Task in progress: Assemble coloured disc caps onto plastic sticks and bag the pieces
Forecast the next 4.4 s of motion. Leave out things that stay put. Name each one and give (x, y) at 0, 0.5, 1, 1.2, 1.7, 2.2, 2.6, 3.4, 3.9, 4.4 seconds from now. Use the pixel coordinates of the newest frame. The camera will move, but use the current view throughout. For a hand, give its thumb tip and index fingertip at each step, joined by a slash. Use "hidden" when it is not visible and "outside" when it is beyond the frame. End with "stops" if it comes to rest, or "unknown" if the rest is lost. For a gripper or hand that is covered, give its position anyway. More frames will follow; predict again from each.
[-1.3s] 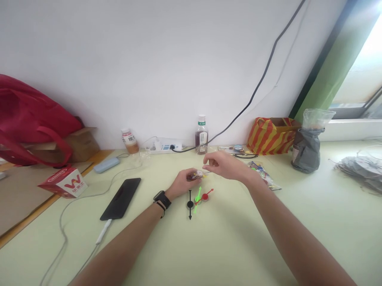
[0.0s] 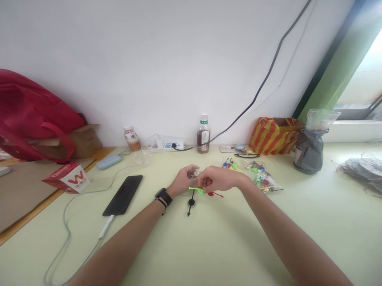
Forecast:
small clear plastic bag: (195, 172) (200, 175) (201, 174) (201, 175) (200, 174) (199, 172) (200, 173) (201, 174) (199, 172) (204, 173)
black stick with disc cap: (191, 203) (191, 203) (191, 203) (191, 203) (191, 203) (192, 202) (207, 155) (204, 159) (200, 166) (206, 169)
red stick with disc cap: (211, 193) (204, 153) (205, 170) (205, 171) (205, 170) (204, 170) (206, 171) (207, 172) hidden hidden
green stick with disc cap: (201, 191) (205, 146) (201, 173) (201, 171) (201, 171) (200, 170) (201, 171) stops
right hand: (206, 191)/(203, 192) (206, 150)/(209, 149) (208, 159)/(207, 160) (206, 156)/(205, 158) (202, 159)/(198, 160) (197, 201)/(196, 204) (206, 161)/(208, 158) (210, 154)/(203, 156) (208, 162)/(202, 163) (213, 164)/(207, 167)

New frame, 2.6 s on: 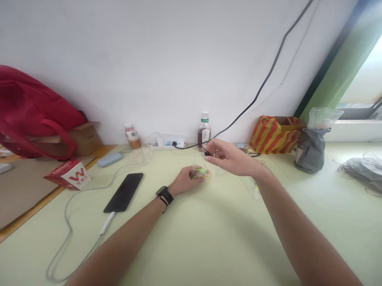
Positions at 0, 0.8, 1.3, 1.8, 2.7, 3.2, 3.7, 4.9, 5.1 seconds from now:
small clear plastic bag: (201, 172) (201, 173) (200, 171) (204, 171) (200, 172) (199, 173) (198, 181) (202, 177) (193, 175)
black stick with disc cap: (208, 153) (204, 158) (201, 164) (207, 167) (202, 169) (201, 168) (199, 173) (202, 172) (197, 172)
red stick with disc cap: (207, 169) (207, 171) hidden hidden hidden (206, 177) (205, 182) (208, 179) (199, 178)
green stick with disc cap: (202, 170) (203, 172) (202, 172) (202, 172) (202, 173) (202, 174) (199, 178) (203, 176) (197, 175)
left hand: (205, 179)/(205, 173) (206, 180)/(206, 174) (207, 177)/(204, 165) (203, 172)/(203, 167) (197, 162)/(199, 164) (197, 163)/(199, 166) (197, 165)/(198, 168) (198, 162)/(197, 163) (201, 163)/(199, 165)
right hand: (207, 159)/(209, 157) (211, 152)/(204, 155) (208, 160)/(203, 162) (214, 163)/(208, 165) (210, 165)/(204, 167) (212, 168)/(208, 172) (205, 174)/(205, 178) (211, 164)/(210, 168) (210, 172)/(206, 173)

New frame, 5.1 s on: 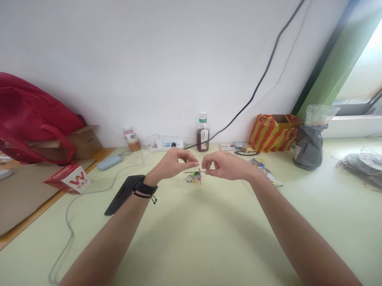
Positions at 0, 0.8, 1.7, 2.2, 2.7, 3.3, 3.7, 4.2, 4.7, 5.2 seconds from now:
small clear plastic bag: (193, 176) (193, 168) (195, 166) (192, 169) (199, 168) (208, 177) (205, 176) (203, 175) stops
black stick with disc cap: (197, 172) (197, 164) (201, 156) (203, 154) (213, 154) (213, 171) (209, 173) (209, 176) stops
red stick with disc cap: (199, 178) (200, 172) (201, 172) (198, 175) (207, 175) (214, 182) (212, 180) stops
green stick with disc cap: (196, 175) (194, 168) (197, 167) (193, 170) (201, 171) (209, 178) (206, 175) (204, 175) stops
yellow stick with disc cap: (201, 182) (194, 176) (195, 174) (192, 178) (202, 177) (209, 186) hidden hidden hidden hidden
left hand: (200, 164)/(199, 165) (199, 153)/(198, 154) (198, 148)/(200, 149) (198, 152)/(198, 149) (202, 155)/(203, 152) (205, 158)/(209, 157) (202, 156)/(205, 155) (201, 155)/(204, 154) (199, 154)/(202, 154) (197, 152)/(200, 152)
right hand: (209, 172)/(206, 173) (205, 167)/(203, 171) (206, 158)/(208, 163) (214, 151)/(209, 154) (215, 146)/(209, 145) (209, 162)/(208, 165) (203, 159)/(210, 170) (214, 166)/(210, 171) (214, 166)/(211, 168) (215, 165)/(213, 170)

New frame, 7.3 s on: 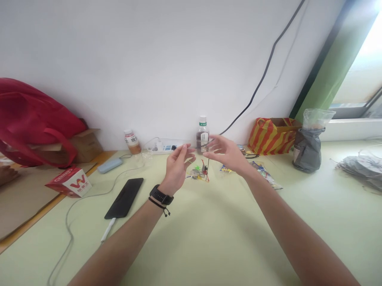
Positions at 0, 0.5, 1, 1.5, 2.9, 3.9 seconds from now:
small clear plastic bag: (198, 167) (202, 178) (200, 168) (200, 170) (199, 169) (200, 174)
black stick with disc cap: (206, 170) (210, 180) (208, 171) (208, 171) (206, 169) (206, 175)
red stick with disc cap: (204, 171) (210, 181) (205, 171) (205, 172) (205, 170) (207, 178)
green stick with disc cap: (198, 169) (203, 178) (200, 171) (201, 171) (199, 169) (199, 173)
blue stick with disc cap: hidden (201, 188) hidden hidden (196, 178) (195, 183)
yellow stick with disc cap: (201, 176) (206, 189) hidden hidden (202, 177) (200, 182)
left hand: (188, 146)/(190, 146) (194, 161)/(195, 157) (194, 161)/(193, 155) (192, 160)/(193, 159) (192, 157)/(193, 154) (198, 160)/(198, 161)
right hand: (205, 153)/(209, 139) (209, 161)/(207, 160) (208, 159)/(207, 156) (209, 158)/(208, 157) (209, 155)/(208, 155) (203, 161)/(205, 165)

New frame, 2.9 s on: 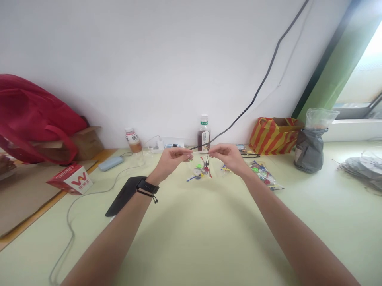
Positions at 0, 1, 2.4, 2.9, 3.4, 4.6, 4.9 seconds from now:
small clear plastic bag: (201, 168) (201, 173) (231, 186) (235, 186) stops
red stick with disc cap: (206, 169) (213, 176) (245, 196) (257, 199) stops
green stick with disc cap: (200, 168) (202, 171) hidden (259, 195) stops
blue stick with disc cap: (197, 177) (197, 182) hidden hidden (264, 189) stops
left hand: (192, 155)/(193, 153) (199, 159)/(199, 160) (200, 194)/(204, 187) stops
right hand: (210, 154)/(209, 154) (204, 160)/(206, 164) (227, 192)/(226, 172) (226, 189)/(226, 174) (251, 174)/(252, 167) (233, 181)/(230, 170) (237, 181)/(234, 172)

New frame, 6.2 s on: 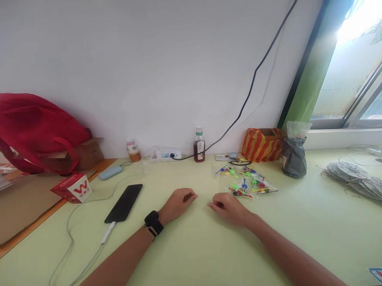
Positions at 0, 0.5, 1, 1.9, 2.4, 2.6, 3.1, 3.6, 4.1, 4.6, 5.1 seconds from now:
small clear plastic bag: (242, 189) (242, 189) (242, 189) (236, 191) (206, 219) (201, 214) (200, 184) (224, 161) hidden hidden hidden
black stick with disc cap: hidden hidden hidden hidden hidden (206, 221) (207, 200) (214, 201) stops
red stick with disc cap: (239, 193) (239, 193) (239, 193) (220, 210) (209, 219) (207, 213) (202, 195) (209, 206) stops
green stick with disc cap: (235, 188) (235, 188) (235, 188) (213, 206) (207, 212) (201, 211) (196, 209) (193, 207) stops
blue stick with disc cap: (245, 187) (245, 187) (245, 187) (222, 197) (212, 201) (208, 199) (195, 183) (195, 189) (191, 185) (185, 181) (184, 183)
white stick with disc cap: hidden hidden hidden hidden hidden (204, 204) (197, 193) (200, 201) (195, 197) (185, 197) (182, 201)
yellow stick with disc cap: hidden hidden hidden hidden (214, 207) (209, 207) (206, 201) (202, 195) stops
left hand: (197, 195)/(194, 202) (198, 202)/(188, 207) (198, 201)/(187, 207) (198, 201)/(188, 208) (202, 205)/(201, 205) (199, 198)/(198, 202) (201, 197)/(201, 190) (198, 195)/(197, 192) (192, 190)/(192, 187) (186, 184)/(186, 183) (185, 184)/(184, 185)
right hand: (210, 203)/(219, 211) (213, 209)/(218, 212) (213, 210)/(218, 213) (221, 196)/(221, 195) (215, 196)/(216, 197) (212, 199)/(215, 203) (206, 170)/(207, 173) (237, 154)/(233, 153) (209, 165)/(209, 166) (185, 186)/(185, 185) (187, 184)/(185, 184)

